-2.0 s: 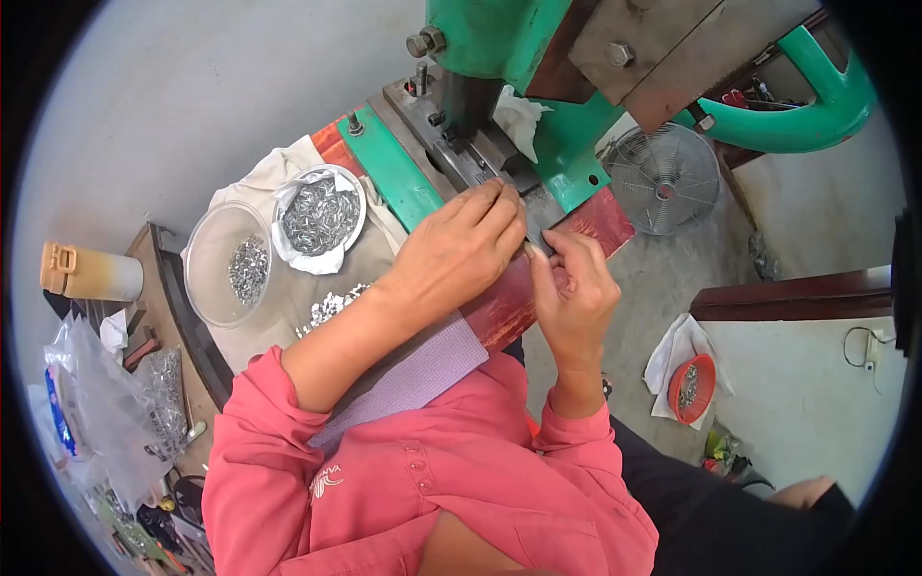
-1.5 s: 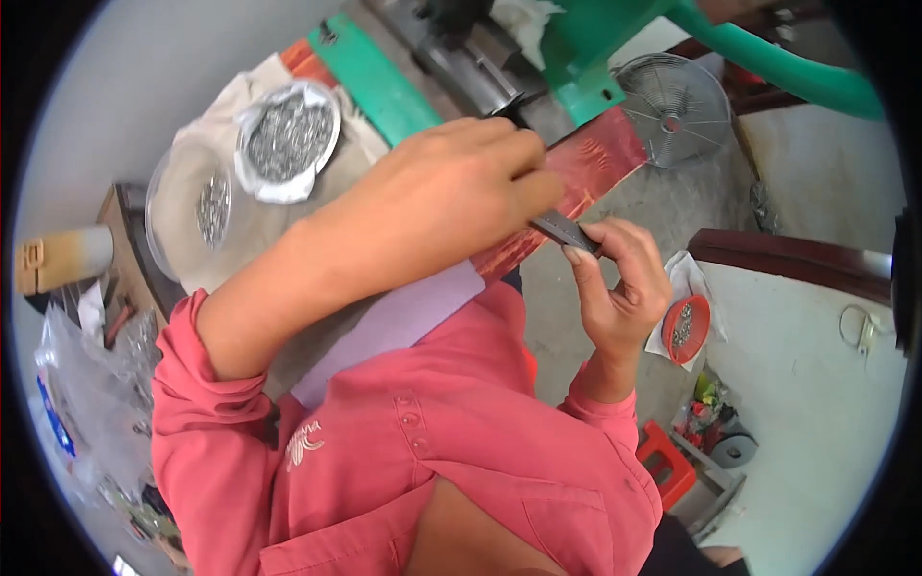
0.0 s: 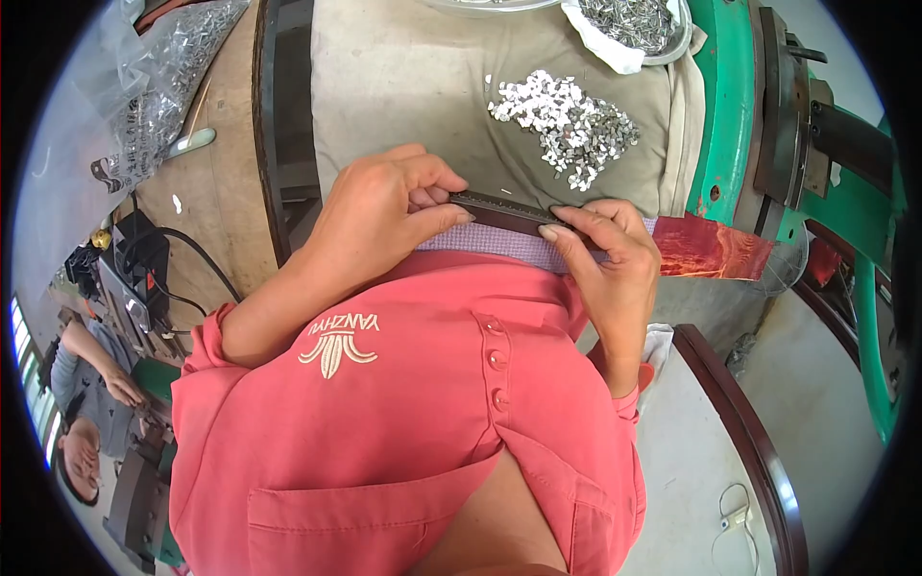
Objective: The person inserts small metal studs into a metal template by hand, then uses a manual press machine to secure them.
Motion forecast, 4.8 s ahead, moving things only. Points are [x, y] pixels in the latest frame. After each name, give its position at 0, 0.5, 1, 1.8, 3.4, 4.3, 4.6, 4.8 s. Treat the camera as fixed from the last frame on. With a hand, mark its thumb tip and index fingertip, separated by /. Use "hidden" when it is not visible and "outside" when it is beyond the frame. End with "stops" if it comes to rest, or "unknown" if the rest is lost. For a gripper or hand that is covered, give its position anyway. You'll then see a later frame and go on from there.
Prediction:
slotted dark metal template: [504, 207] [509, 207] [491, 202] [507, 210] [482, 211] [497, 224] [513, 211] [521, 197]
flat plain metal cover strip: [510, 219] [513, 217] [500, 214] [613, 200] [488, 206] [499, 232] [515, 221] [521, 204]
left hand: [454, 218]/[452, 188] [455, 213]/[449, 187] [441, 193]/[445, 192] [452, 200]/[446, 183] [443, 200]/[425, 194] [436, 232]/[445, 207] [445, 217]/[464, 192] [459, 192]/[480, 167]
right hand: [550, 232]/[563, 208] [548, 234]/[571, 204] [530, 238]/[537, 212] [618, 227]/[640, 207] [526, 233]/[532, 207] [539, 249]/[556, 233] [549, 244]/[566, 223] [556, 235]/[575, 217]

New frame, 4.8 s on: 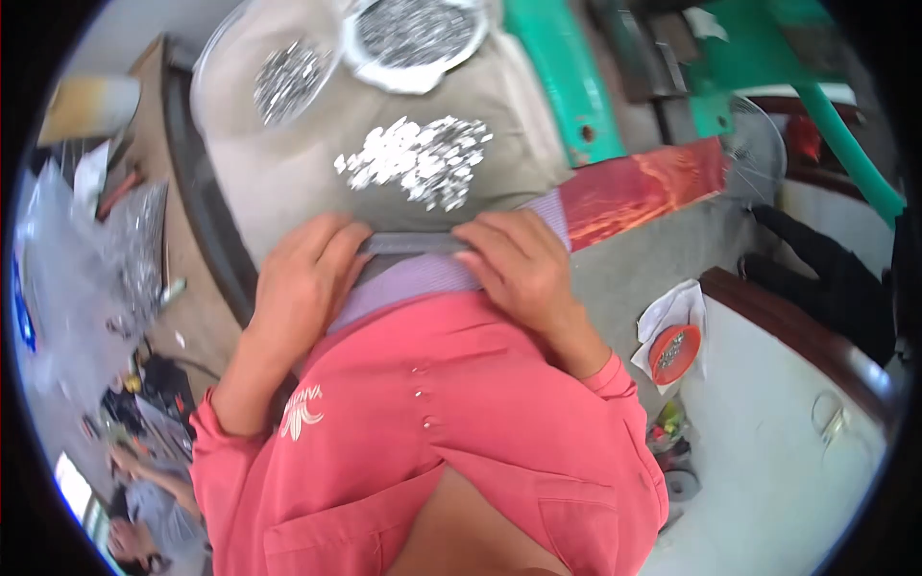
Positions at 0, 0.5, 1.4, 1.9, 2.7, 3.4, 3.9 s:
slotted dark metal template: [412, 239] [687, 128] [670, 136] [656, 90] hidden hidden [649, 86]
flat plain metal cover strip: [415, 245] [695, 133] [680, 144] [662, 109] hidden hidden [654, 97]
left hand: [363, 258]/[364, 232] [650, 78]/[666, 67] [649, 88]/[657, 82] [607, 111]/[660, 86] [655, 100]/[648, 86] [636, 72]/[652, 62] [595, 94]/[652, 56]
right hand: [466, 254]/[468, 232] [690, 177]/[715, 169] [674, 169]/[695, 160] [655, 137]/[678, 129] [694, 74]/[697, 61] outside [668, 70]/[665, 46]

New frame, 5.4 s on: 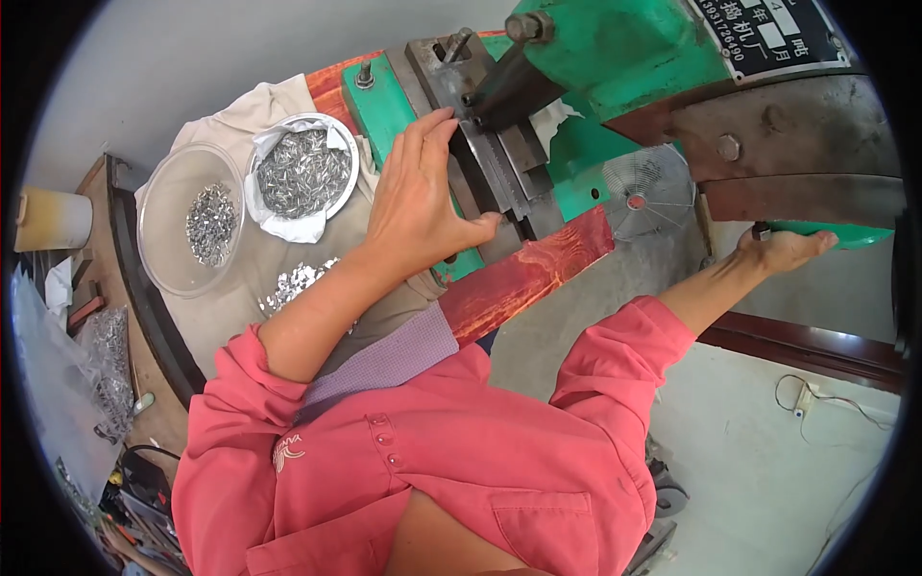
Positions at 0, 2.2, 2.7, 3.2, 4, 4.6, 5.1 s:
slotted dark metal template: [487, 166] [459, 144] [476, 138] [491, 170] [502, 178] hidden hidden
flat plain metal cover strip: [494, 167] [465, 143] [483, 137] [500, 170] [508, 176] hidden hidden
green press handwheel: [836, 233] [855, 229] [829, 223] [818, 223] [797, 222] stops
left hand: [481, 214]/[451, 121] [515, 168]/[490, 82] [486, 166]/[452, 81] [481, 206]/[453, 119] [490, 249]/[461, 151] [508, 322]/[514, 271] [499, 333]/[499, 309]

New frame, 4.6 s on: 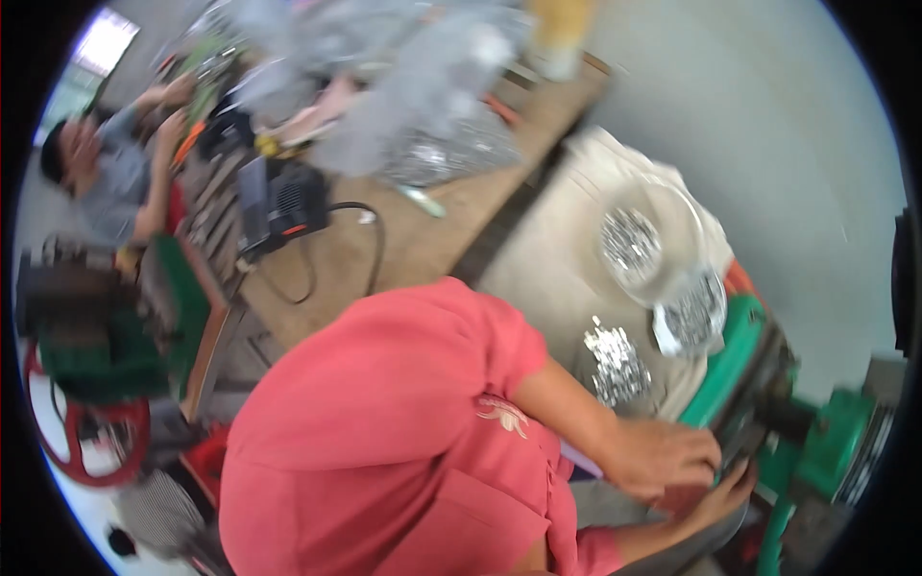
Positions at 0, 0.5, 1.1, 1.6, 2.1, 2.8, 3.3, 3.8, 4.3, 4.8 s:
slotted dark metal template: hidden hidden hidden [714, 431] [739, 382] [761, 358] [756, 309] [752, 299] [738, 277] [717, 260]
left hand: [663, 496]/[703, 481] [671, 499]/[701, 492] [663, 508]/[686, 499] [733, 405]/[688, 424] [724, 384]/[701, 376] [746, 357]/[724, 367] [760, 304]/[742, 326] [752, 296]/[738, 316] [731, 278]/[708, 296] [703, 260]/[700, 266]
right hand: [742, 464]/[750, 457] [727, 461]/[729, 455] [705, 500]/[709, 494] [708, 471]/[710, 458] [748, 404]/[754, 380] [777, 388]/[796, 362] unknown

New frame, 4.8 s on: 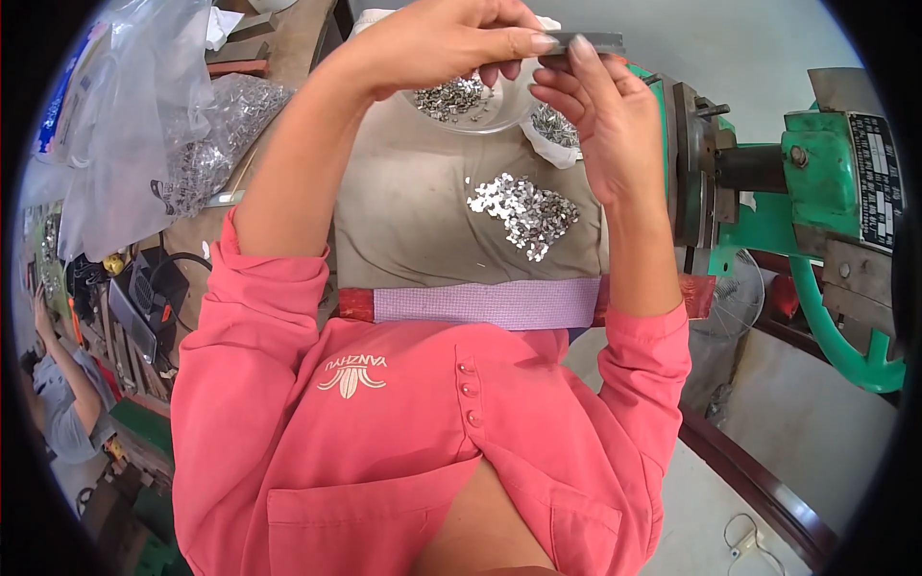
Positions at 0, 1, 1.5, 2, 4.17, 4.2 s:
slotted dark metal template: [565, 43] [546, 189] [475, 178] [449, 154] [448, 214] [453, 218]
flat plain metal cover strip: [576, 60] [619, 303] [609, 283] stops
left hand: [539, 45]/[546, 56] [527, 176]/[522, 206] [468, 158]/[461, 202] [440, 130]/[437, 182] [450, 200]/[417, 236] [457, 205]/[425, 239]
right hand: [581, 41]/[550, 43] [629, 299]/[634, 293] [615, 285]/[631, 283] [486, 277]/[489, 272] [559, 194]/[569, 190] [570, 178]/[580, 173]

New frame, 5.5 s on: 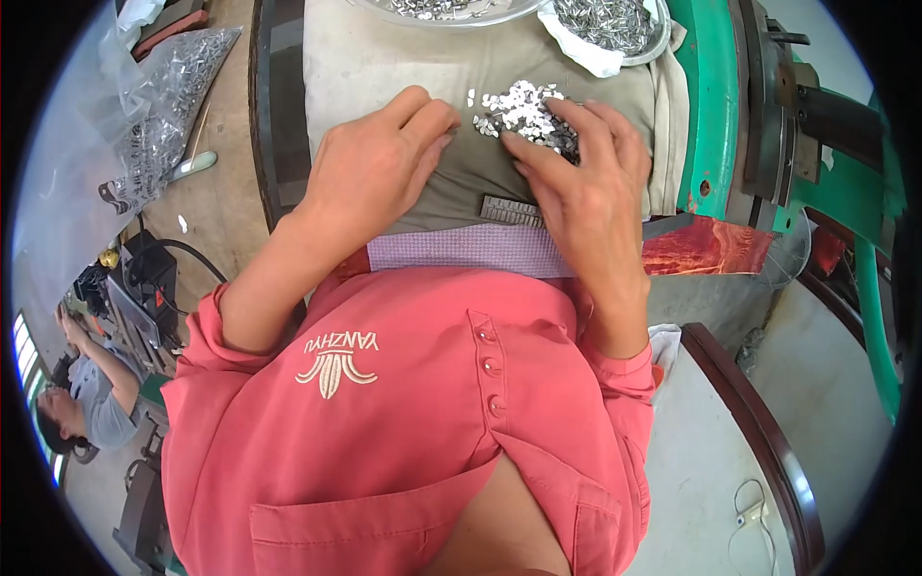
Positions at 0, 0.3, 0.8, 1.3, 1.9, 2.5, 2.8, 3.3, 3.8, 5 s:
left hand: [442, 147]/[446, 130] [471, 137]/[472, 118] [445, 162]/[440, 148] [439, 166]/[440, 147] [453, 157]/[443, 148] [438, 157]/[438, 146] [460, 201]/[466, 185] [491, 215]/[491, 201] [482, 221]/[481, 202] [469, 223]/[476, 195]
right hand: [530, 166]/[518, 140] [543, 167]/[544, 149] [513, 146]/[510, 129] [504, 156]/[510, 144] [519, 183]/[520, 169] [480, 124]/[488, 110] [485, 127]/[495, 116] [532, 207]/[539, 199] [530, 176]/[533, 165] [537, 191]/[538, 180]

